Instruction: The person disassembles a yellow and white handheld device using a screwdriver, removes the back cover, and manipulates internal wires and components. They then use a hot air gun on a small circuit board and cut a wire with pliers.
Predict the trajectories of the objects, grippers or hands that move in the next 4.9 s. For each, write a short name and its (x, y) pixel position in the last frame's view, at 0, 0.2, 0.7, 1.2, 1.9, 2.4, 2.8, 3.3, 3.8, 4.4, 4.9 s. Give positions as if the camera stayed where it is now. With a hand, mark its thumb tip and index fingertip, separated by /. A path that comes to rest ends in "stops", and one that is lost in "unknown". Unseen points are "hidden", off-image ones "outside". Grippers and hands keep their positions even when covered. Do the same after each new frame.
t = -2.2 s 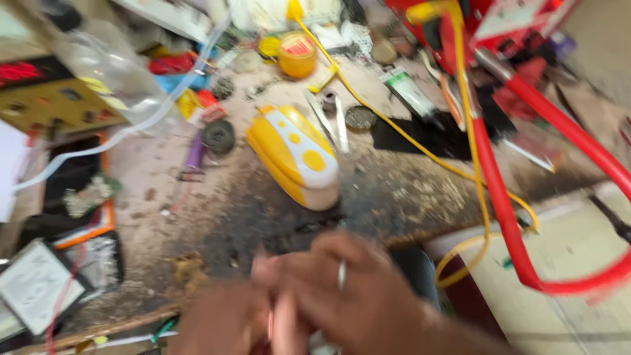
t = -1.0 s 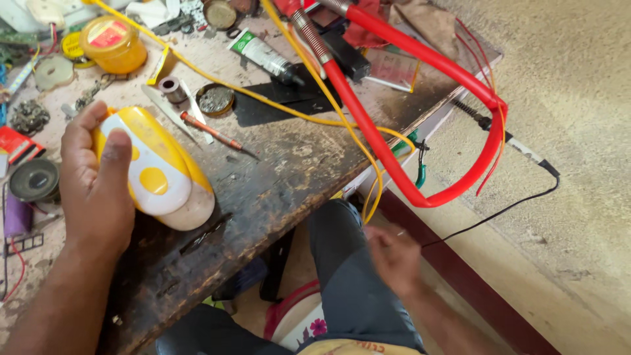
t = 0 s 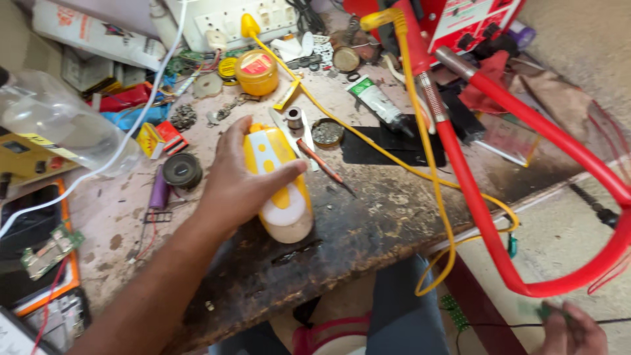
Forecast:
yellow and white handheld device: (278, 184) (277, 184) (261, 186) (255, 187) (261, 176) (260, 176) (251, 174) stops
green-handled screwdriver: (547, 313) (440, 302) (334, 132) (304, 113) (322, 162) (344, 87) (310, 84) (307, 95) (295, 107) (292, 96) (305, 100)
left hand: (298, 165)/(243, 118) (295, 166)/(240, 120) (286, 164)/(215, 127) (276, 181)/(212, 118) (228, 129)/(242, 119) (284, 223)/(255, 137) (276, 214)/(240, 136) (279, 215)/(244, 141) (279, 217)/(246, 147) (281, 214)/(244, 141) (279, 220)/(247, 139)
right hand: (560, 304)/(565, 302) (436, 306)/(439, 289) (327, 140)/(341, 131) (288, 119)/(291, 126) (294, 218)/(291, 141) (341, 88)/(338, 37) (310, 91)/(309, 30) (292, 104)/(298, 46) (307, 91)/(292, 63) (304, 76)/(287, 47) (321, 79)/(310, 55)

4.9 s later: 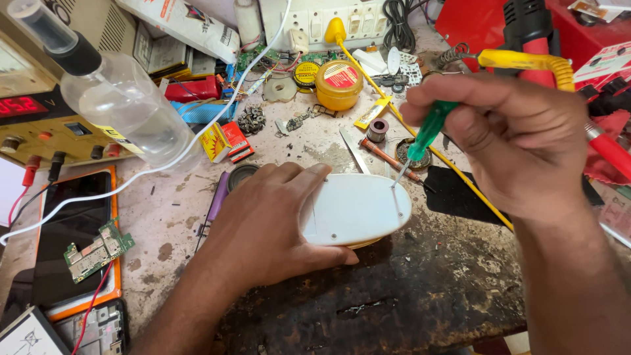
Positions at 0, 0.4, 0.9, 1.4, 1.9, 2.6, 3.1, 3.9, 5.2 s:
yellow and white handheld device: (333, 211) (333, 210) (332, 206) (330, 207) (331, 208) (317, 217) (328, 211) (333, 209) (334, 208)
green-handled screwdriver: (419, 145) (424, 145) (418, 132) (428, 165) (430, 148) (462, 136) (448, 169) (450, 174) (441, 181)
left hand: (349, 268)/(321, 163) (352, 271)/(319, 158) (357, 264)/(332, 164) (356, 264)/(331, 163) (355, 267)/(329, 165) (330, 263)/(319, 171) (345, 257)/(326, 168) (352, 257)/(331, 163) (352, 255)/(330, 167)
right hand: (447, 126)/(441, 96) (430, 125)/(439, 86) (421, 124)/(438, 65) (390, 186)/(390, 168) (398, 152)/(409, 147) (484, 123)/(492, 86) (457, 158)/(482, 116) (449, 164)/(485, 118) (470, 169)/(459, 133)

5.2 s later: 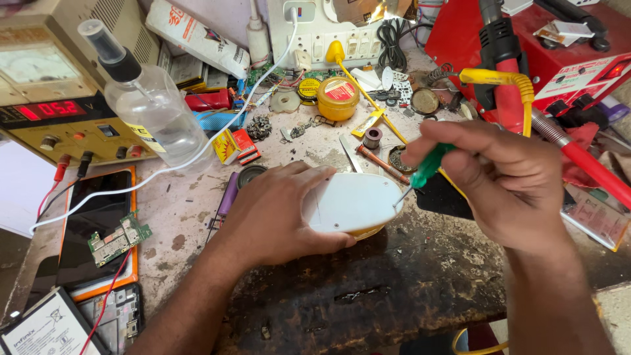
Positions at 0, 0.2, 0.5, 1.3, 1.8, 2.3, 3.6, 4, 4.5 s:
green-handled screwdriver: (422, 175) (422, 170) (410, 171) (414, 164) (418, 157) (420, 154) (403, 196) (424, 203) (412, 213)
right hand: (445, 164)/(435, 134) (437, 137)/(435, 114) (423, 151)/(421, 121) (420, 168)/(429, 116) (414, 171)/(443, 100) (410, 163)/(443, 87) (393, 208)/(394, 194) (398, 214)/(394, 203) (410, 222)/(397, 206)

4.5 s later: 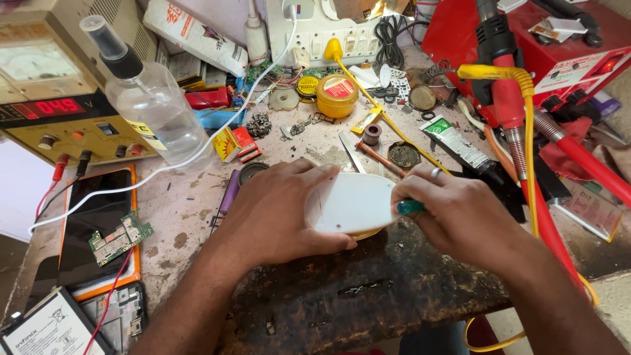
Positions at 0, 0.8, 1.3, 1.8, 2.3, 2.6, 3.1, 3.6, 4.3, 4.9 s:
yellow and white handheld device: (334, 205) (333, 203) (334, 204) (333, 205) (343, 198) (346, 199) (347, 200) (349, 200) (347, 198) (350, 204)
green-handled screwdriver: (411, 207) (421, 205) (414, 210) (418, 172) (427, 135) (384, 180) (380, 181) (386, 189) (367, 176) (368, 179)
left hand: (347, 249)/(332, 169) (346, 247)/(330, 167) (347, 247)/(331, 169) (343, 249)/(330, 169) (353, 237)/(330, 158) (357, 237)/(334, 164) (359, 238)/(334, 166) (360, 239)/(335, 167) (358, 235)/(357, 204) (358, 240)/(349, 218)
right hand: (410, 216)/(397, 201) (404, 215)/(399, 193) (417, 216)/(399, 203) (398, 175)/(404, 166) (420, 147)/(414, 114) (385, 186)/(402, 122) (381, 189)/(397, 127) (380, 186)/(397, 145) (387, 172)/(375, 136) (379, 174)/(370, 130)

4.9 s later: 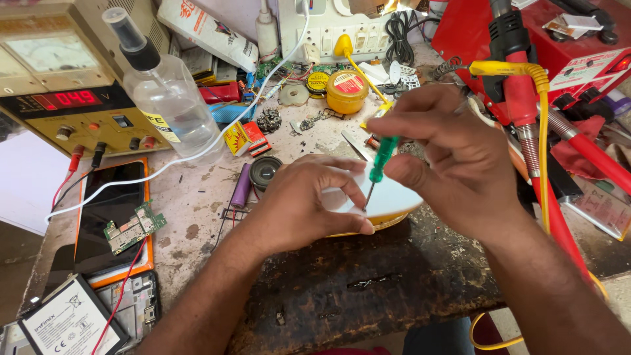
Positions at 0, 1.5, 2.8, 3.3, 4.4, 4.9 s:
yellow and white handheld device: (357, 197) (361, 204) (362, 218) (379, 230) stops
green-handled screwdriver: (378, 170) (473, 182) (424, 148) (438, 158) (400, 158) (395, 160)
left hand: (365, 232)/(356, 211) (370, 217)/(360, 210) (363, 267)/(345, 192) (378, 282)/(366, 198) (383, 269)/(371, 192) (378, 218)/(377, 198)
right hand: (388, 165)/(380, 121) (445, 165)/(433, 148) (400, 156)/(399, 157) (438, 151)/(455, 101) (410, 125)/(403, 108) (410, 146)/(404, 122)

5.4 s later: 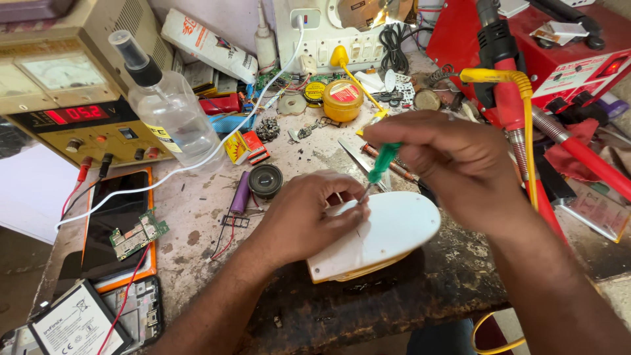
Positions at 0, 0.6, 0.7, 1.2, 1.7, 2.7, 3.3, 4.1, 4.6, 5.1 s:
yellow and white handheld device: (369, 235) (370, 237) (370, 238) (367, 239) (374, 246) (335, 243) (316, 224) (318, 226) (321, 230) (322, 230)
green-handled screwdriver: (378, 171) (368, 164) (377, 167) (435, 184) (444, 225) (453, 218) (449, 208) (415, 192) stops
left hand: (362, 215)/(358, 204) (361, 210)/(360, 201) (363, 211)/(360, 201) (363, 205)/(352, 199) (368, 156)/(379, 144) (364, 285)/(385, 182) (368, 268)/(362, 181) (380, 259)/(368, 184) (383, 264)/(370, 196) (383, 264)/(368, 196)
right hand: (401, 161)/(386, 137) (382, 155)/(368, 122) (386, 147)/(373, 118) (398, 208)/(403, 175) (394, 267)/(404, 200) (464, 218)/(465, 186) (448, 201)/(472, 152) (410, 193)/(432, 137) (395, 202)/(434, 143) (400, 198)/(436, 145)

